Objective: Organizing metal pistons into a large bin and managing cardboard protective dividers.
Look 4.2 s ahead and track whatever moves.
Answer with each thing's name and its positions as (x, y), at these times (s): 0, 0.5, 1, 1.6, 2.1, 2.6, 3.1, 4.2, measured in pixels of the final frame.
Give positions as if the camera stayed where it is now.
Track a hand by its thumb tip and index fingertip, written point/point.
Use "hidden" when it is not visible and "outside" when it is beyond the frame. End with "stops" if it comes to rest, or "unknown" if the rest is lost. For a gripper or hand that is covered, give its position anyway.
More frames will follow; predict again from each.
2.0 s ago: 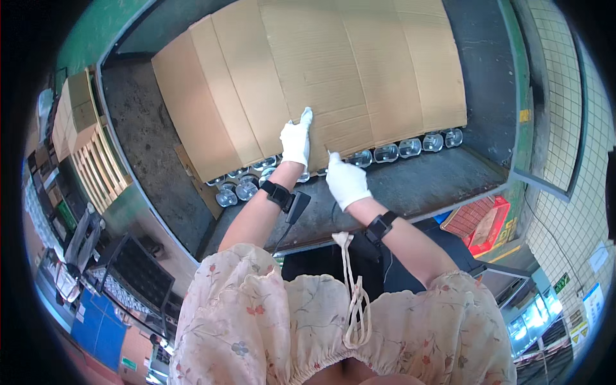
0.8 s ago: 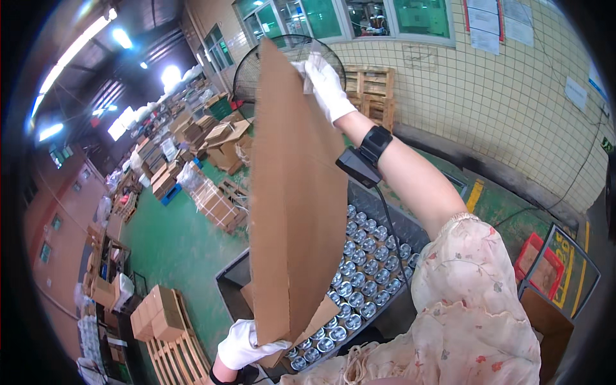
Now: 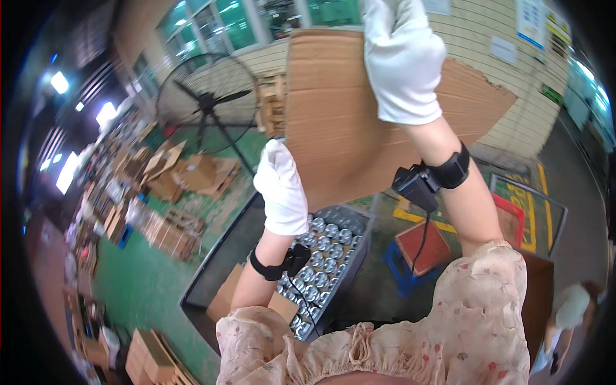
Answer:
large cardboard sheet: (356, 120) (438, 194) (415, 220) (417, 225) (434, 226) (438, 226) (431, 246) (417, 251)
small metal cutting blade: (329, 49) (468, 52) (465, 105) (457, 152) (445, 152) (493, 143) (425, 109) (448, 82)
left hand: (277, 146)/(291, 147) (402, 143)/(416, 146) (419, 154)/(412, 143) (435, 171)/(431, 160) (425, 176)/(423, 169) (426, 160)/(424, 144) (414, 178)/(417, 165) (405, 230)/(400, 185)
right hand: outside/(378, 3) (463, 64)/(460, 62) (466, 118)/(469, 125) (466, 162)/(475, 171) (454, 165)/(461, 171) (495, 153)/(497, 162) (426, 120)/(431, 123) (450, 91)/(450, 95)

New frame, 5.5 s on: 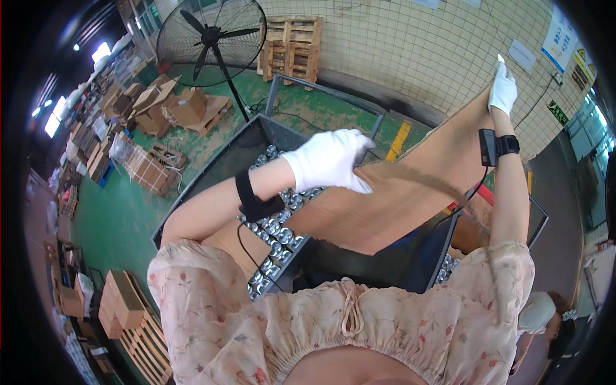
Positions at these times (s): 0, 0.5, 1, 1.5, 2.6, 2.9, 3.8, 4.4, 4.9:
large cardboard sheet: (404, 188) (426, 185) (441, 194) (447, 215) (364, 106) (275, 149) (269, 195) (275, 196) (277, 191)
long narrow cardboard strip: (448, 193) (437, 210) (465, 215) (376, 295) (401, 206) (332, 227) (236, 243) (236, 237) (231, 240)
small metal cutting blade: (501, 60) (524, 74) (537, 81) (553, 103) (347, 68) (286, 77) (334, 205) (336, 202) (330, 201)
left hand: (369, 186)/(368, 147) (356, 186)/(355, 170) (366, 197)/(361, 181) (335, 263)/(337, 256) (311, 195)/(309, 188) (259, 217)/(259, 215) (261, 238)/(264, 242) (261, 234)/(267, 243) (258, 231)/(263, 240)
right hand: (504, 63)/(503, 69) (525, 75)/(523, 81) (537, 79)/(537, 88) (550, 98)/(548, 109) unknown

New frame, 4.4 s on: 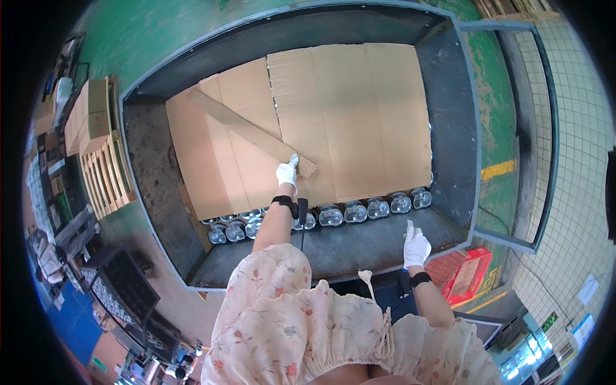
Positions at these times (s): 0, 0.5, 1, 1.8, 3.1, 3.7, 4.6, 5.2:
long narrow cardboard strip: (252, 132) (241, 169) (419, 345) (352, 384) (198, 360) (182, 372) (149, 360) (130, 349)
small metal cutting blade: (410, 226) (407, 218) (408, 320) (346, 378) (186, 356) (175, 370) (145, 358) (127, 348)
left hand: (291, 155)/(289, 167) (292, 184)/(289, 188) (389, 362)/(396, 349) (374, 384)/(367, 382) (237, 374)/(244, 371) (218, 358)/(221, 356) (189, 368)/(192, 368) (182, 349)/(184, 349)
right hand: (408, 226)/(409, 234) (410, 221)/(411, 225) (410, 322)/(401, 316) (346, 377)/(344, 377) (188, 358)/(185, 355) (175, 369)/(173, 366) (148, 360)/(147, 358) (129, 349)/(129, 348)

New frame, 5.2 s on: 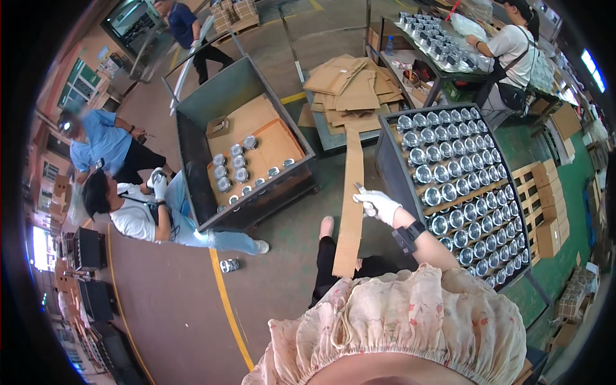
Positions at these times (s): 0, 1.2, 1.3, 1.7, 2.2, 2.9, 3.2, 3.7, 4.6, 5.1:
small metal cutting blade: (360, 189) hidden hidden hidden hidden hidden hidden hidden outside outside
left hand: (309, 318)/(306, 319) (296, 203)/(295, 201) (314, 198)/(310, 197) (376, 245)/(378, 239) (434, 370)/(433, 366) outside outside outside outside outside
right hand: (356, 197)/(363, 198) (375, 315)/(375, 317) (378, 316)/(380, 317) (333, 360)/(329, 354) (317, 376)/(314, 375) outside outside outside outside outside

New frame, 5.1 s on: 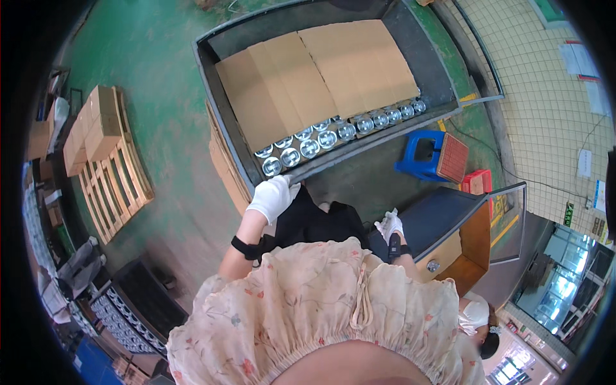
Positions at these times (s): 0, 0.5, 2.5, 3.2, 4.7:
large cardboard sheet: (358, 66) (358, 66) (349, 57) (358, 63) (358, 63)
small metal cutting blade: (394, 213) (397, 163) hidden hidden (278, 168)
left hand: (299, 186)/(290, 186) (288, 187)/(278, 185) (330, 124)/(326, 128) (338, 144)/(337, 145) (312, 301)/(315, 298)
right hand: (387, 211)/(387, 212) (391, 166)/(393, 168) (410, 112)/(411, 114) (419, 119)/(419, 120) (279, 175)/(278, 171)

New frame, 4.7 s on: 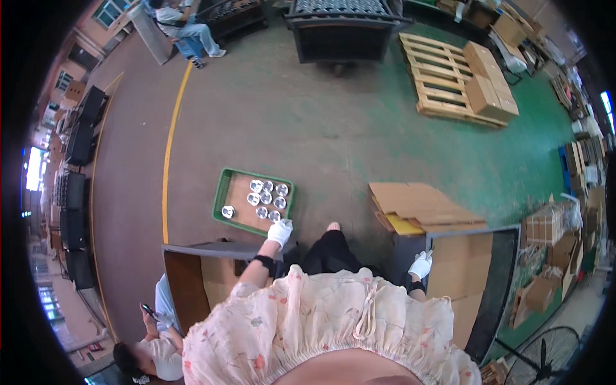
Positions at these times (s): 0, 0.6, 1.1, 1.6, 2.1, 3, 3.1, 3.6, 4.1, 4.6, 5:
small metal cutting blade: (429, 253) (371, 150) (313, 103) (268, 71) (273, 44) (280, 9) (280, 4) outside outside stops
left hand: (290, 222)/(287, 224) (271, 219)/(271, 223) (263, 187)/(263, 191) (211, 149)/(210, 153) (205, 70)/(203, 77) (211, 28)/(210, 29) (225, 14)/(224, 16) outside outside outside outside
right hand: (425, 252)/(425, 251) (364, 152)/(363, 155) (331, 99)/(329, 106) (266, 73)/(270, 75) (260, 47)/(259, 48) (276, 11)/(274, 12) (276, 5)/(275, 7) outside outside stops

